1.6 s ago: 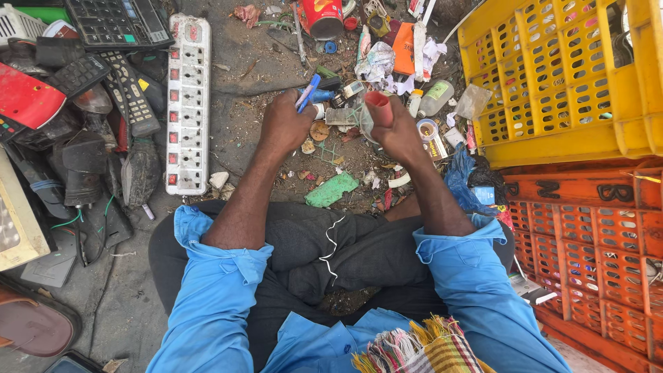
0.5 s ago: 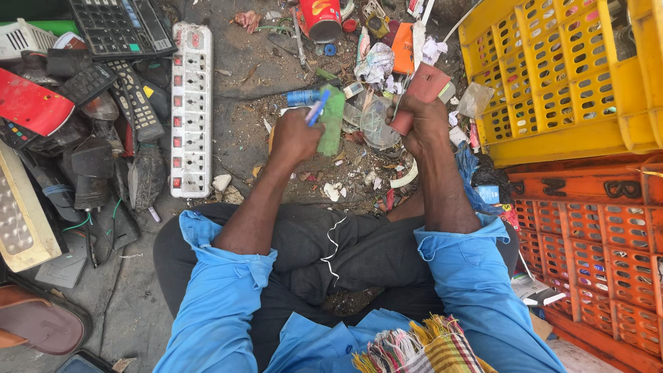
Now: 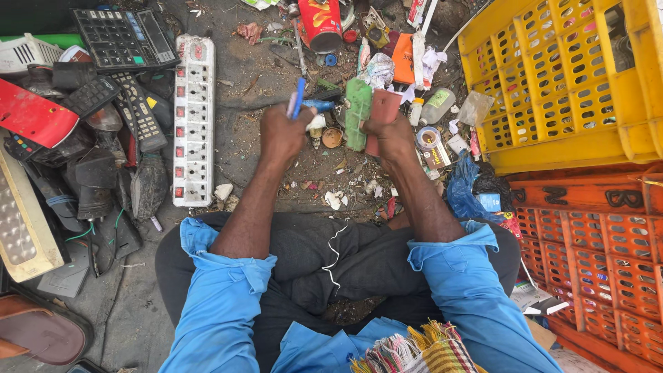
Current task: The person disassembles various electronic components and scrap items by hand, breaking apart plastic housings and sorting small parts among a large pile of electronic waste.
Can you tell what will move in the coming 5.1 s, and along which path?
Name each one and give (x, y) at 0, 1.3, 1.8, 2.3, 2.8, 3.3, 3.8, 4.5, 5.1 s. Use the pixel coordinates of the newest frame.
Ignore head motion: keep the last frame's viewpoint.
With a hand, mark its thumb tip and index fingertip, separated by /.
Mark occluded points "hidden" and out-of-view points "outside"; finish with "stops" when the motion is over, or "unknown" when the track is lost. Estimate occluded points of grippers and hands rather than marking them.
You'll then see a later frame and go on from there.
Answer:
bunch of blue and white pens: (297, 99) (308, 133) (295, 124) (301, 119) (290, 127) (321, 161) (300, 137) (168, 120) (159, 116)
reddish-brown flat plastic case: (382, 120) (348, 143) (350, 141) (382, 116) (412, 119) (364, 158) (394, 137) (335, 179) outside
green flat plastic piece: (357, 114) (340, 120) stops
broken red and yellow plastic shell: hidden (323, 150) (323, 147) (351, 114) (377, 121) (334, 168) (326, 136) (182, 99) (296, 117)
left hand: (311, 114)/(305, 120) (324, 148)/(322, 150) (315, 131)/(315, 129) (291, 93)/(305, 104) (290, 110)/(298, 114) (328, 138)/(334, 144) (310, 116)/(306, 119) (136, 94)/(156, 85) (127, 93)/(141, 82)
right hand: (361, 129)/(366, 112) (338, 143)/(334, 131) (332, 141)/(332, 125) (363, 113)/(356, 103) (385, 119)/(404, 93) (348, 158)/(351, 145) (387, 128)/(382, 122) (324, 183)/(329, 172) (59, 58)/(57, 10)

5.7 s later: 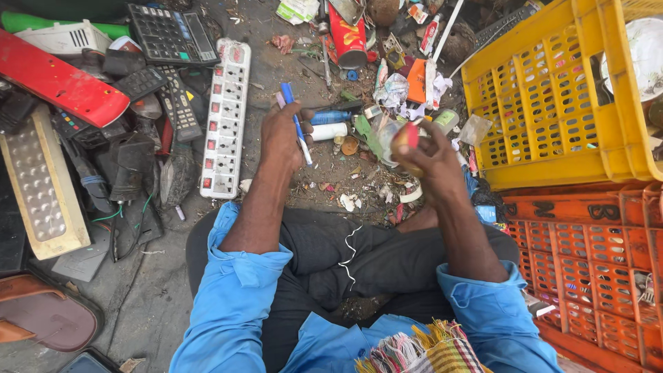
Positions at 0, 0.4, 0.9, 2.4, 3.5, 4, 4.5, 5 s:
bunch of blue and white pens: (296, 122) (319, 140) (325, 132) (323, 133) (295, 123) (303, 129) (314, 127) (346, 158)
green flat plastic piece: (368, 135) (368, 135) (390, 122) (329, 197) stops
white cylindrical bottle: (328, 132) (328, 132) (328, 132) (328, 132) (328, 132) (328, 132) (362, 115) (372, 164)
curved grey strip: hidden hidden hidden (366, 123) (341, 171) (342, 178) stops
left hand: (299, 102)/(301, 103) (325, 125)/(324, 126) (331, 117)/(330, 118) (330, 121)/(331, 113) (300, 108)/(291, 102) (286, 93)/(295, 100) (297, 91)/(311, 102) (353, 137)/(354, 137)
right hand: (406, 153)/(422, 127) (413, 137)/(425, 116) (391, 132)/(390, 121) (374, 118)/(372, 118) (347, 167)/(342, 158) (325, 144)/(319, 121) (363, 133)/(362, 123) (367, 167)/(370, 157)

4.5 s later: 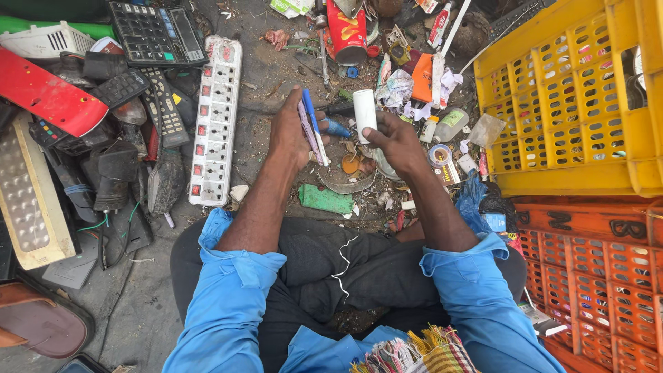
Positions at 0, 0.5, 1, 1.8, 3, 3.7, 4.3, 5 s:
bunch of blue and white pens: (313, 126) (346, 159) (310, 138) (311, 133) (310, 126) (328, 119) (323, 130) (358, 146)
white cylindrical bottle: (365, 114) (381, 168) (340, 157) stops
orange packet with white paper scraps: (424, 78) (424, 78) (424, 78) (424, 78) (388, 64) (391, 90) (540, 266) hidden
crumpled whitish printed wrapper: (395, 88) (395, 88) (395, 88) (375, 72) (292, 130) stops
small bluish tape roll: (439, 154) (439, 154) (439, 154) (439, 154) (439, 154) (439, 154) (439, 154) (403, 152)
left hand: (294, 88)/(310, 99) (354, 137)/(355, 136) (308, 104)/(309, 109) (314, 104)/(317, 106) (323, 103)/(322, 98) (354, 113)/(350, 105) (350, 125)/(350, 120) (384, 153)/(380, 139)
right hand: (364, 134)/(365, 122) (367, 170)/(372, 158) (362, 139)/(364, 131) (379, 114)/(384, 111) (388, 96)/(395, 90) (387, 99)/(406, 80) (518, 226)/(506, 196) (419, 151)/(405, 151)

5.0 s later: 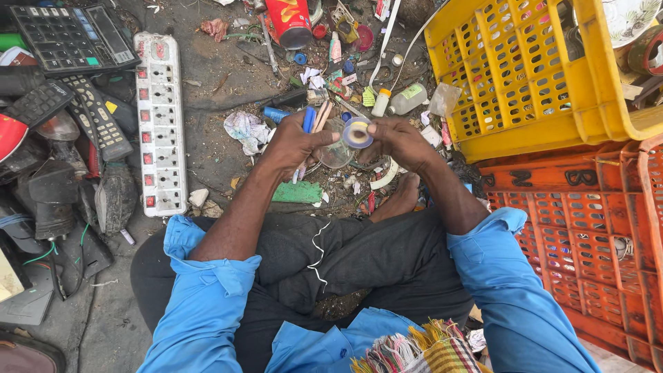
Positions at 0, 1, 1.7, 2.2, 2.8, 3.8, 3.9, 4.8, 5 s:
bunch of blue and white pens: (309, 133) (257, 136) (293, 149) (258, 105) (303, 133) (240, 158) (243, 152) (177, 133) (170, 130)
clear round plastic lid: (335, 148) (335, 148) (319, 160) (321, 161) (321, 161) (280, 139) (280, 122) (183, 81) (148, 70)
small bluish tape roll: (357, 133) (326, 136) (255, 110) hidden hidden hidden hidden hidden hidden
small bottle with yellow cap: (381, 102) (381, 102) (381, 102) (400, 67) (336, 109) (347, 128) (338, 144) (325, 180) (232, 163)
left hand: (335, 136)/(330, 123) (265, 118)/(263, 114) (310, 158)/(289, 144) (266, 113)/(253, 106) (323, 142)/(312, 132) (258, 148)/(250, 137) (259, 139)/(254, 128) (152, 98)/(158, 100) (139, 101)/(146, 99)
right hand: (370, 129)/(358, 132) (330, 142)/(329, 122) (353, 125)/(361, 108) (397, 84)/(410, 65) (324, 112)/(316, 108) (339, 141)/(334, 121) (331, 157)/(335, 134) (325, 191)/(321, 169) (247, 182)/(239, 147)

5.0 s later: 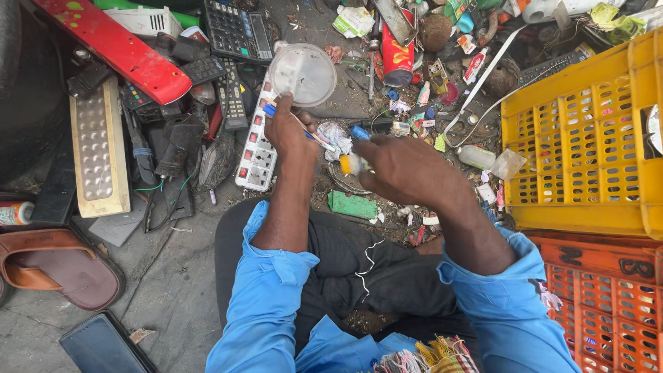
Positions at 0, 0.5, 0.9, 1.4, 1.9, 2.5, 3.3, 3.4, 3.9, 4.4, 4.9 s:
bunch of blue and white pens: (296, 124) (332, 132) (134, 89) (368, 157) (386, 167) (383, 166) outside outside hidden hidden hidden
clear round plastic lid: (302, 75) (375, 107) (100, 11) hidden hidden hidden hidden hidden hidden hidden hidden
blue plastic bottle: (359, 133) (359, 133) (359, 133) (359, 133) (359, 133) (359, 133) (359, 133) (359, 133) (359, 133) (368, 142) (370, 142)
left hand: (285, 96)/(289, 96) (347, 109)/(344, 112) (85, 51)/(101, 43) (362, 125)/(372, 131) (394, 169)/(390, 166) (392, 170)/(395, 167) (378, 126)/(374, 119) (381, 125)/(377, 117) (377, 138)/(363, 120) (360, 116)/(364, 125) (383, 132)/(373, 126)
right hand: (363, 183)/(364, 154) (379, 102)/(389, 77) (427, 176)/(432, 150) (416, 174)/(410, 164) (383, 191)/(381, 194) (389, 186)/(389, 176) outside outside (418, 163)/(427, 149) (396, 146)/(397, 137) (381, 160)/(387, 143)

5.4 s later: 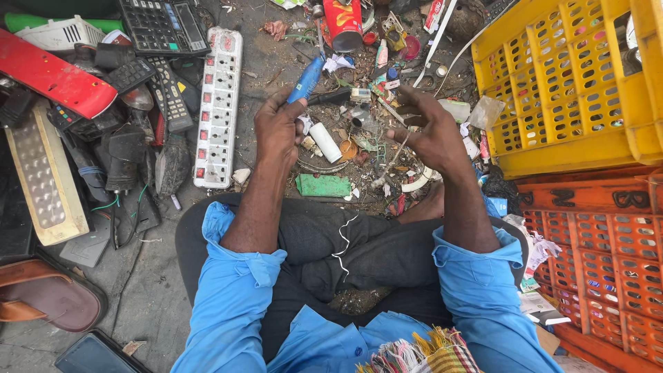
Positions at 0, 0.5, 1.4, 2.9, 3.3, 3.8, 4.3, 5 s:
white cylindrical bottle: (325, 143) (325, 143) (335, 157) (354, 117) (345, 106) (144, 100) hidden hidden
clear bottle with green label: (455, 111) (455, 111) (455, 111) (441, 111) (383, 142) hidden hidden hidden
small blue bottle cap: hidden hidden (315, 150) (326, 142) (322, 136) (166, 140) hidden hidden
left hand: (303, 101)/(293, 91) outside (296, 109)/(326, 121) (344, 118)/(341, 110) (329, 109)/(339, 86) (141, 98)/(127, 95) (95, 116)/(51, 94) (64, 120)/(33, 106)
right hand: (391, 134)/(407, 92) (399, 143)/(393, 138) (653, 199)/outside (435, 119)/(447, 86) (389, 152)/(393, 133) (366, 27)/(380, 7) (334, 169)/(335, 168) (327, 137)/(322, 118)

